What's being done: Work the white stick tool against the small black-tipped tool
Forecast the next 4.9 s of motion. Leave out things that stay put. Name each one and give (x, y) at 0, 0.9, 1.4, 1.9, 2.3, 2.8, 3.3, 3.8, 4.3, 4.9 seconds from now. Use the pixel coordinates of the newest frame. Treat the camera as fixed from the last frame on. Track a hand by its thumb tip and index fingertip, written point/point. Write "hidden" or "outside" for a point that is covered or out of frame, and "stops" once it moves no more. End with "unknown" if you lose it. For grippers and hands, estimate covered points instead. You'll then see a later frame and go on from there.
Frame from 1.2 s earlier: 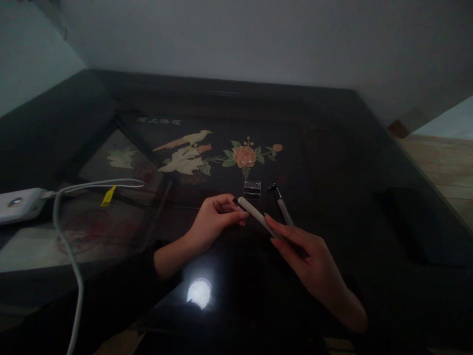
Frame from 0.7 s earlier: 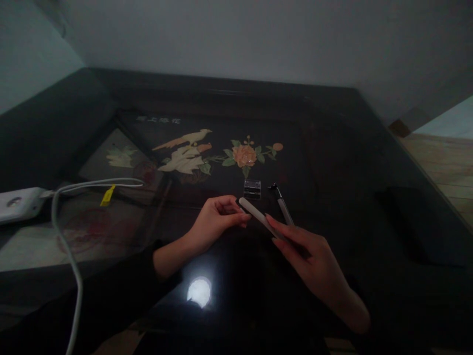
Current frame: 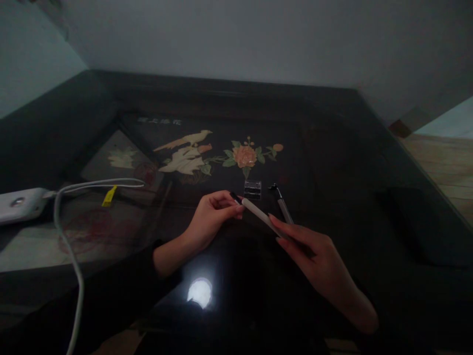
razor cartridge with green strip: (236, 198) (236, 200) (242, 207) (237, 201) (244, 209) (239, 203) (239, 205) (241, 207) (237, 201) (243, 209)
left hand: (246, 209)/(237, 210) (247, 210)/(237, 211) (253, 219)/(243, 216) (248, 212)/(238, 211) (255, 223)/(244, 219) (249, 215)/(240, 212) (251, 217)/(242, 212) (252, 221)/(244, 217) (249, 212)/(240, 211) (257, 222)/(250, 216)

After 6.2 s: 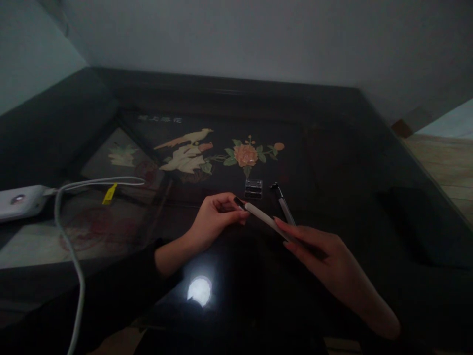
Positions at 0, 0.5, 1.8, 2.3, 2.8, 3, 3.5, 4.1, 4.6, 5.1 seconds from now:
white stick tool: (268, 220) (258, 215) (266, 218) (260, 216) (268, 219) (264, 217) stops
razor cartridge with green strip: (240, 203) (246, 211) (237, 199) (248, 212) (241, 201) (244, 207) (242, 205) (245, 206) (239, 199) (244, 208)
left hand: (251, 214)/(241, 212) (260, 224)/(252, 217) (249, 211)/(240, 209) (262, 225)/(254, 220) (252, 213)/(242, 211) (258, 220)/(248, 215) (254, 215)/(248, 210) (257, 219)/(246, 215) (251, 212)/(242, 210) (258, 221)/(249, 216)
right hand: (286, 241)/(270, 220) (276, 238)/(263, 215) (285, 239)/(270, 217) (276, 239)/(263, 217) (287, 239)/(271, 218) (281, 238)/(267, 216) (282, 239)/(268, 216) (280, 239)/(267, 216) (282, 239)/(269, 217) (278, 240)/(266, 217)

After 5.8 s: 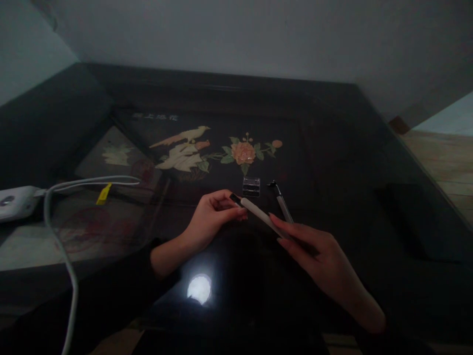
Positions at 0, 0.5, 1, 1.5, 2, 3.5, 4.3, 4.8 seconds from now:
razor cartridge with green strip: (236, 200) (242, 206) (234, 196) (244, 209) (235, 196) (237, 200) (241, 204) (241, 204)
left hand: (248, 211)/(241, 208) (254, 221)/(245, 217) (247, 209)/(238, 208) (256, 222)/(248, 217) (248, 208)/(237, 208) (249, 211)/(240, 209) (254, 217)/(243, 214) (254, 216)/(245, 213)

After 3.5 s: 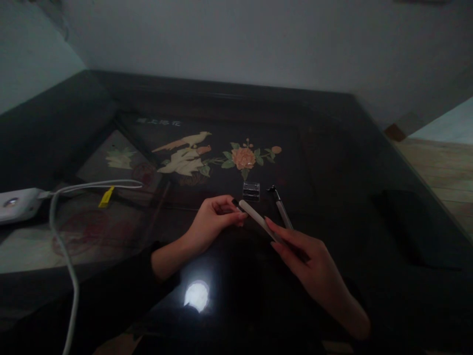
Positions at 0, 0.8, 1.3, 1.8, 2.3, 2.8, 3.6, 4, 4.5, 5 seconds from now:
white stick tool: (259, 220) (259, 219) (259, 220) (260, 220) (258, 219) (261, 219) (262, 219) (259, 218) (298, 183) (287, 189)
razor cartridge with green strip: (237, 205) (241, 209) (241, 209) (237, 204) (244, 214) (236, 201) (237, 201) (245, 213) (245, 208) (245, 206)
left hand: (248, 216)/(240, 214) (253, 222)/(243, 219) (253, 221)/(245, 218) (249, 216)/(240, 214) (258, 228)/(252, 221) (250, 213)/(239, 213) (249, 212)/(237, 212) (256, 228)/(249, 223) (253, 217)/(251, 201) (253, 214)/(253, 197)
right hand: (274, 243)/(263, 220) (273, 242)/(262, 220) (273, 242)/(261, 220) (275, 242)/(264, 220) (272, 243)/(261, 220) (276, 242)/(264, 220) (276, 242)/(265, 219) (273, 242)/(262, 218) (303, 193)/(297, 190) (293, 194)/(284, 187)

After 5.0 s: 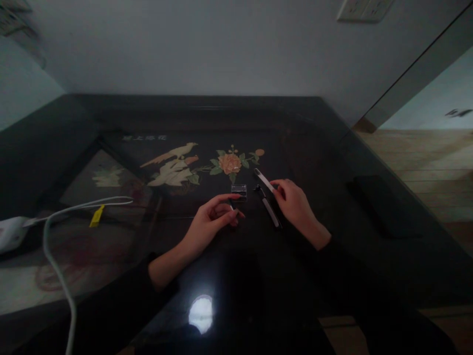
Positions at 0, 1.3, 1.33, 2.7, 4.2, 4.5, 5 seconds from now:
razor cartridge with green strip: (232, 206) (242, 210) (241, 210) (253, 184) (237, 187) stops
left hand: (239, 211)/(239, 197) (238, 213)/(238, 209) (238, 215)/(238, 209) (235, 216)/(240, 209) (237, 227)/(245, 214) (238, 227)/(245, 214) (237, 227)/(249, 216)
right hand: (276, 191)/(268, 185) (249, 213)/(249, 215) (248, 213)/(249, 216) (252, 181)/(253, 185) (237, 183)/(240, 186) (238, 182)/(239, 183) (240, 181)/(236, 186)

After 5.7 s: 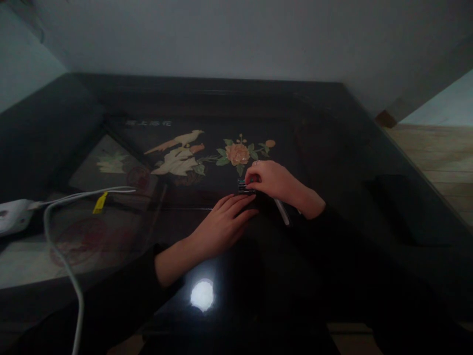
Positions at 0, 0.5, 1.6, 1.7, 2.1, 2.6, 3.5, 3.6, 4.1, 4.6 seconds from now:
dark razor cartridge: (246, 189) (246, 189) (246, 189) (246, 189) (247, 188) (245, 191) (249, 213) (246, 225) (252, 229) (287, 208)
left hand: (244, 223)/(258, 213) (244, 222)/(257, 212) (242, 223)/(257, 210) (242, 223)/(257, 210) (242, 223)/(257, 211) (238, 206)/(242, 191) (248, 221)/(246, 213) (249, 223)/(246, 215) (253, 232)/(249, 225) (245, 211)/(249, 205)
right hand: (248, 185)/(248, 185) (246, 187)/(248, 186) (247, 186)/(249, 185) (247, 186)/(249, 185) (247, 186)/(249, 184) (247, 188)/(249, 186) (260, 208)/(252, 208) (266, 217)/(249, 217) (264, 238)/(238, 225) (283, 213)/(265, 198)

